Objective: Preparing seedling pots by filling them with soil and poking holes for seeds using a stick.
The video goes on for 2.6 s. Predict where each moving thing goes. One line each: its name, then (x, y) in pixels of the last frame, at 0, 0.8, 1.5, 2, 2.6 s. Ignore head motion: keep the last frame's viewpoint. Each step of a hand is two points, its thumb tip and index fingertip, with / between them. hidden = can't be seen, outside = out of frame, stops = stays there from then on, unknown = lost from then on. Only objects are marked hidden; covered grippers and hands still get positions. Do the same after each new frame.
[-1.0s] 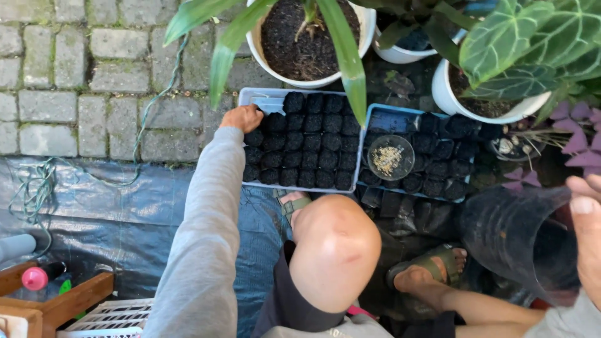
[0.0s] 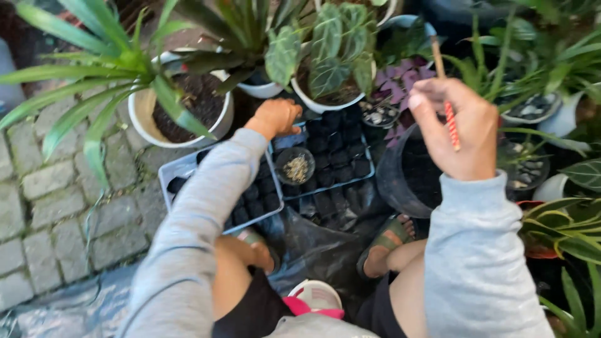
wooden stick with red patterned end: (445, 96) (442, 100) (407, 81) (388, 94) (342, 139)
black plastic seedling bag: (315, 128) (323, 119) (292, 87) (344, 151) (330, 163)
left hand: (294, 131)/(292, 118) (331, 130)/(313, 118) (307, 104)/(295, 84) (349, 180)/(329, 134) (338, 188)/(328, 138)
right hand: (415, 101)/(419, 87) (411, 106)/(411, 94) (385, 87)/(382, 78) (373, 93)/(367, 93) (322, 157)/(322, 124)

